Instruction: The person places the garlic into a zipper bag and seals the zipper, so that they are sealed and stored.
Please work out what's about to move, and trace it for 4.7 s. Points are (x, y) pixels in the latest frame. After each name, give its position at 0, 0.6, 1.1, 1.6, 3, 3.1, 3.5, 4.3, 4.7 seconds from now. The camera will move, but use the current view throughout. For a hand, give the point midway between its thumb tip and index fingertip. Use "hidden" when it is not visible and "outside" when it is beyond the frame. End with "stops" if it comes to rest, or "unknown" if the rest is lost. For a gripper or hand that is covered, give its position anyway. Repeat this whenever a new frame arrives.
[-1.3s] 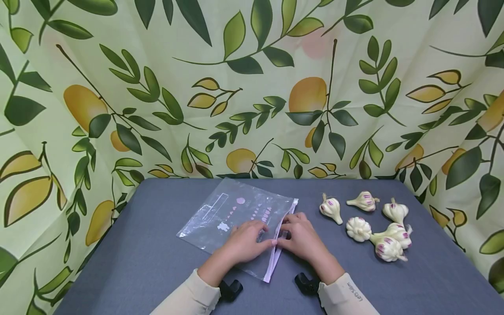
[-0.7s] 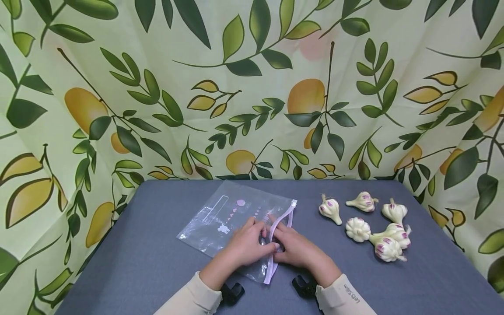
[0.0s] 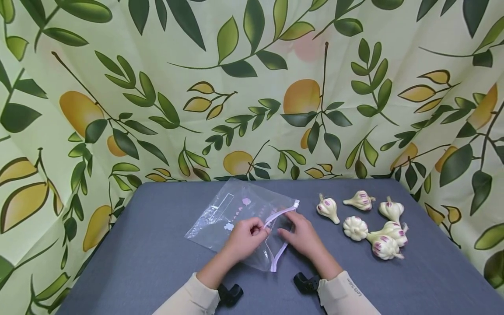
white garlic bulb with purple streaks: (327, 207) (327, 207) (321, 210) (319, 212) (304, 212) (295, 218) (283, 226) (277, 227) (267, 215)
right hand: (282, 223) (319, 204) (317, 210) (318, 210) (312, 208) (303, 215) (289, 232) (283, 235) (278, 231)

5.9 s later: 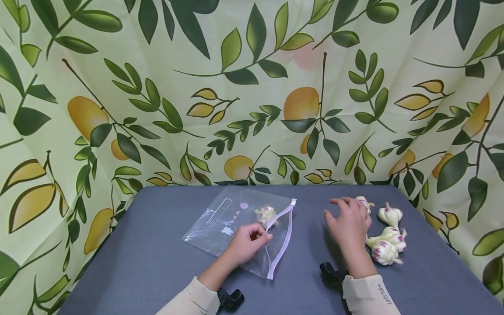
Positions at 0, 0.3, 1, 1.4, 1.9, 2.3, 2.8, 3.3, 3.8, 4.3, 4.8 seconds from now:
white garlic bulb with purple streaks: hidden hidden (328, 224) (323, 221) (322, 222) (321, 223) (322, 223) (321, 223) (320, 224) (316, 223) (310, 224)
right hand: (332, 208) (333, 214) (324, 224) (323, 221) (323, 224) (323, 225) (324, 226) (323, 226) (320, 226) (314, 218) (311, 217)

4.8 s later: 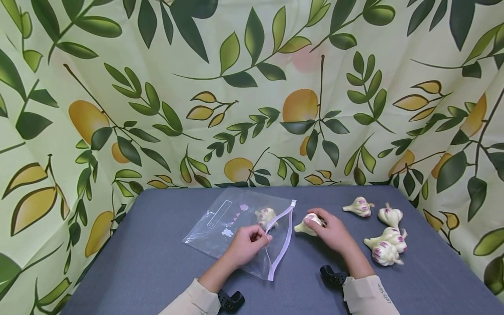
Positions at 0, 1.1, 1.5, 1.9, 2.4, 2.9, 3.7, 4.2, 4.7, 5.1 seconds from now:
white garlic bulb with purple streaks: (310, 225) (289, 229) (287, 227) (283, 229) (278, 233) (274, 233) (265, 223) stops
right hand: (311, 218) (288, 232) (287, 230) (286, 232) (286, 235) (280, 240) (280, 235) (314, 215) (363, 216) (365, 227)

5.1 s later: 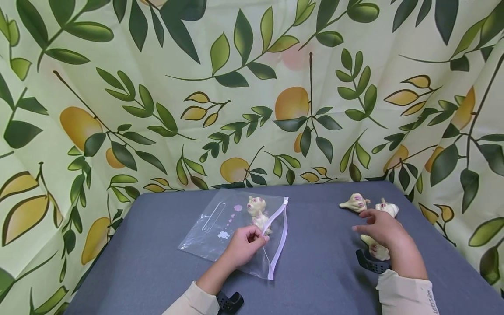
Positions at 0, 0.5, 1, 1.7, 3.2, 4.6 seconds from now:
white garlic bulb with purple streaks: (378, 250) (363, 253) (346, 253) (347, 242) (335, 218) (309, 220)
right hand: (361, 223) (349, 232) (330, 214) (338, 233) (335, 218) (311, 220)

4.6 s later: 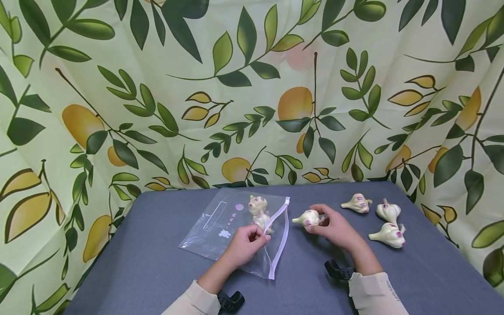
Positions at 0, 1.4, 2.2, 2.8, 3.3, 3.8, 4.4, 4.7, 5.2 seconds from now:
white garlic bulb with purple streaks: (310, 220) (280, 227) (274, 229) (272, 225) (265, 214) (268, 217) stops
right hand: (312, 220) (282, 226) (281, 229) (277, 233) (273, 232) (277, 229) (315, 209) (366, 201) (379, 217)

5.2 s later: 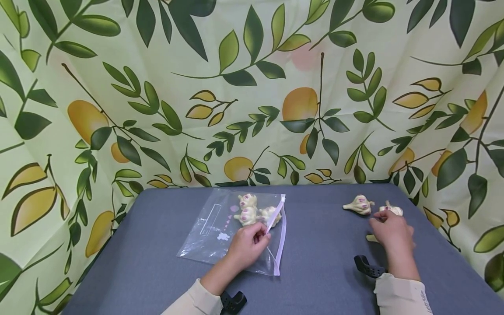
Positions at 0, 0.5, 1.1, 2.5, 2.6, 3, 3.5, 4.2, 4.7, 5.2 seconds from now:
white garlic bulb with purple streaks: (389, 238) (364, 228) (349, 225) (341, 224) (338, 223) (331, 222) (308, 219) (289, 225) (280, 233) (276, 237)
right hand: (381, 219) (363, 219) (354, 220) (343, 220) (343, 221) (334, 222) (312, 219) (291, 226) (284, 234) (281, 238)

